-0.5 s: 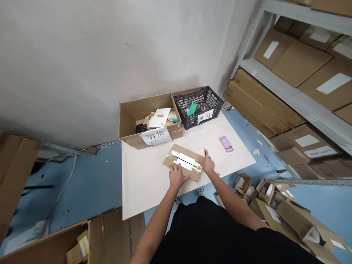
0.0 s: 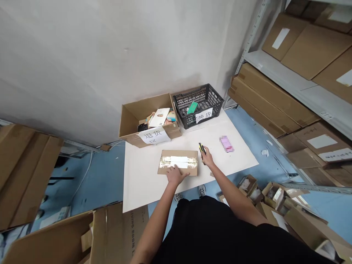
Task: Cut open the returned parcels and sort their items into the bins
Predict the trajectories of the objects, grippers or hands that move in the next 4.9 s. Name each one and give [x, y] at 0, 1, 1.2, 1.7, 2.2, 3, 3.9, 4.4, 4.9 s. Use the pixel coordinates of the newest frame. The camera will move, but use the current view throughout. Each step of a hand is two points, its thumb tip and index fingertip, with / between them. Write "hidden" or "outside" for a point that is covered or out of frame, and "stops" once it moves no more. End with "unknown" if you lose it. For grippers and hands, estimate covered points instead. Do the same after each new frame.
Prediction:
small taped cardboard parcel: [178, 162] [180, 161] [180, 161] [179, 160] [180, 161] [187, 159] [180, 159] stops
black and yellow utility knife: [202, 150] [202, 161] [202, 162] [202, 168] [200, 166] [203, 152] [202, 148] [198, 148] [202, 158]
right hand: [200, 152]/[202, 147] [202, 163]/[200, 157] [203, 166]/[200, 159] [203, 171]/[200, 164] [195, 169]/[204, 160] [197, 158]/[203, 149] [202, 151]/[201, 144] [198, 155]/[196, 148] [202, 165]/[199, 158]

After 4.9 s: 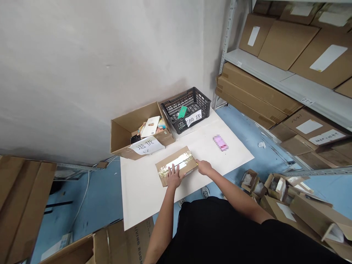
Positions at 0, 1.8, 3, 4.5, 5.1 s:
small taped cardboard parcel: [176, 165] [156, 173] [159, 183] [159, 180] [167, 170]
black and yellow utility knife: [197, 162] [172, 174] hidden [172, 191] [185, 157]
left hand: [183, 173]/[178, 165] [158, 189]/[151, 184] [157, 196]/[151, 176] [157, 194]/[150, 176] [174, 181]/[163, 175]
right hand: [198, 169]/[195, 162] [166, 167]/[169, 170] unknown

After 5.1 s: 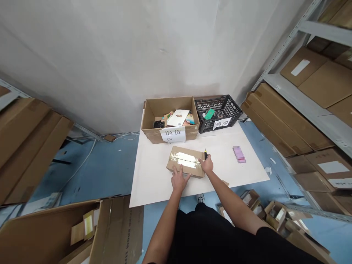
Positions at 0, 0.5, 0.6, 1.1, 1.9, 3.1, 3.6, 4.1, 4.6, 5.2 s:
small taped cardboard parcel: [186, 161] [187, 162] [187, 161] [186, 162] [186, 162] [193, 163] [196, 163] [192, 170] [191, 169] hidden
black and yellow utility knife: [206, 155] [209, 157] [210, 160] [207, 161] [208, 165] [206, 145] [213, 171] [206, 148] [213, 162] [213, 162]
left hand: [191, 174]/[181, 165] [190, 172]/[183, 162] [193, 172]/[187, 160] [194, 172]/[188, 162] [193, 173]/[188, 162] [187, 175]/[179, 169] [190, 181]/[199, 165] [202, 178]/[197, 169] [200, 176]/[192, 166] unknown
right hand: [200, 159]/[206, 155] [208, 158]/[209, 155] [210, 161]/[209, 156] [207, 164]/[205, 158] [206, 166]/[206, 161] [199, 151]/[207, 145] [210, 173]/[215, 166] [203, 152]/[208, 146] [212, 162]/[208, 159] [213, 163]/[211, 163]

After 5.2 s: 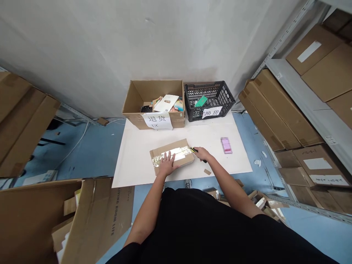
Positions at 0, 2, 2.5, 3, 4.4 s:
black and yellow utility knife: [196, 152] [189, 149] stops
pink children's book: hidden hidden hidden [170, 162] [164, 150]
right hand: [194, 153]/[193, 153] [163, 147]/[172, 138] unknown

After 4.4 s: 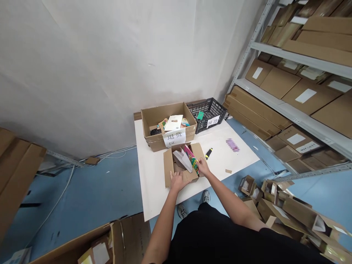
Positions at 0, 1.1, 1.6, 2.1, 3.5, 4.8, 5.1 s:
small taped cardboard parcel: [184, 164] [159, 171] [156, 173] stops
pink children's book: [192, 159] hidden [198, 144] [201, 139] [188, 137] [191, 129] [190, 128]
left hand: [191, 180]/[184, 172] [169, 180]/[169, 173] [196, 149]/[194, 145] [205, 146]/[199, 137] [195, 139]/[187, 131] [201, 143]/[196, 131] [193, 138]/[188, 128]

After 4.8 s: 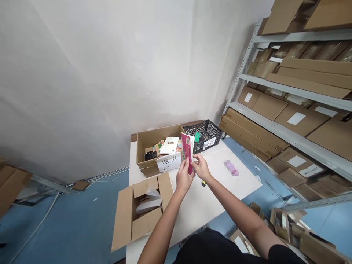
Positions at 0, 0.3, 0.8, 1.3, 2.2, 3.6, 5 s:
small taped cardboard parcel: [146, 206] [146, 206] [146, 206] [146, 206] [152, 206] outside hidden
pink children's book: [188, 152] [187, 151] [181, 154] [168, 144] stops
left hand: [195, 172]/[190, 159] [187, 166]/[182, 155] [183, 163]/[178, 154] [169, 145]/[161, 142] [154, 230]/[148, 218] [328, 251]/[338, 254] [276, 224]/[277, 209]
right hand: [190, 163]/[191, 158] [191, 160]/[190, 151] [203, 153]/[200, 148] [192, 137]/[191, 134] [176, 204]/[170, 200] outside [294, 225]/[292, 210]

